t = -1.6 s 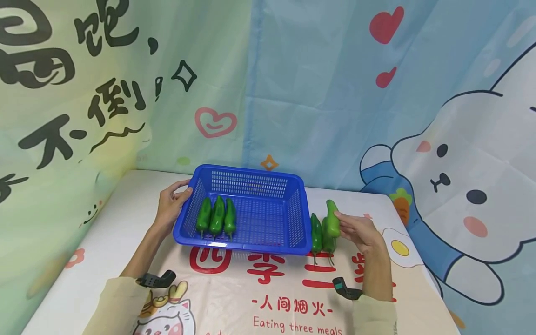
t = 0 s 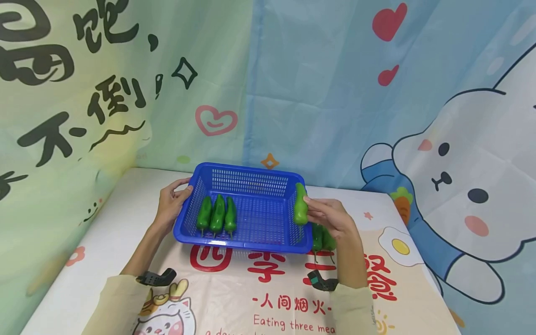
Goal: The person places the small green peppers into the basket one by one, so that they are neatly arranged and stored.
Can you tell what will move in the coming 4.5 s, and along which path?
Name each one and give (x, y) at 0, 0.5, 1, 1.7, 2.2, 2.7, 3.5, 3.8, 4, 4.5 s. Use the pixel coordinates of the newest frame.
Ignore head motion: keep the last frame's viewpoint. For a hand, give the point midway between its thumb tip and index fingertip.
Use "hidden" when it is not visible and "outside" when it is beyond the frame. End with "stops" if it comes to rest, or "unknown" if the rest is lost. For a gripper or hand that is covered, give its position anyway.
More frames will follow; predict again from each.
light green pepper: (301, 206) (284, 203) (272, 205) (255, 212) (246, 215) stops
right hand: (309, 200) (294, 197) (282, 199) (264, 206) (258, 208) (255, 210) (258, 210) (259, 210) (260, 211) (267, 207)

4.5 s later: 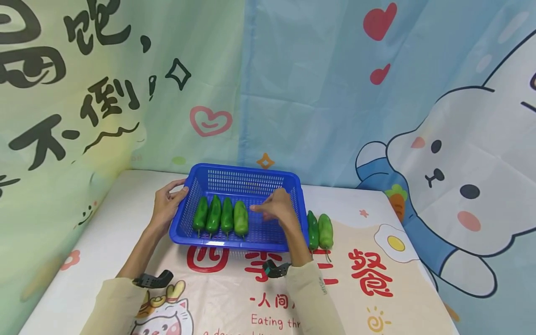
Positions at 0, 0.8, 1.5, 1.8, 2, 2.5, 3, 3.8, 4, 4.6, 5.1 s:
right hand: (263, 207) (289, 199) (319, 200) (328, 204) (334, 210) (345, 222) (339, 228) (332, 226) stops

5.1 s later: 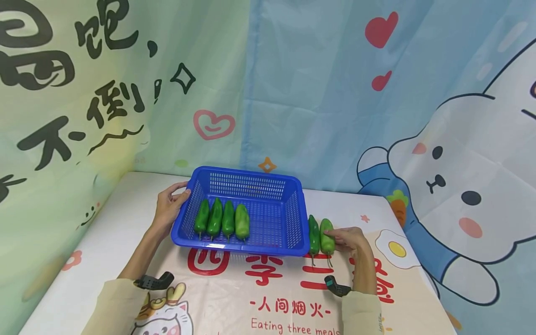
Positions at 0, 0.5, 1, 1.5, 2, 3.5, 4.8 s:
light green pepper: (327, 236) (329, 237) (331, 230) (332, 224) (324, 216) (284, 207) (262, 211)
right hand: (334, 231) (337, 230) (339, 224) (338, 218) (331, 212) (291, 202) (272, 207)

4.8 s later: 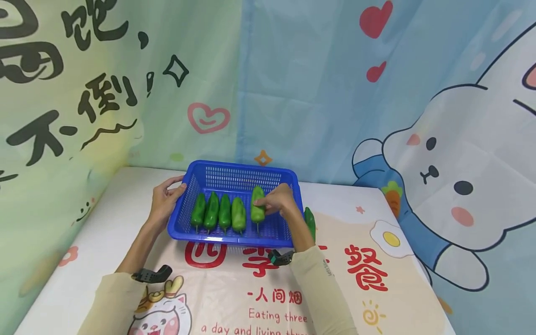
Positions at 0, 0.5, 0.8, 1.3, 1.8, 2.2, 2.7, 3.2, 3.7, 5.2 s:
right hand: (268, 201) (267, 201) (266, 203) (265, 202) (265, 202) (265, 202) (270, 198) (276, 197) (283, 194) (326, 216)

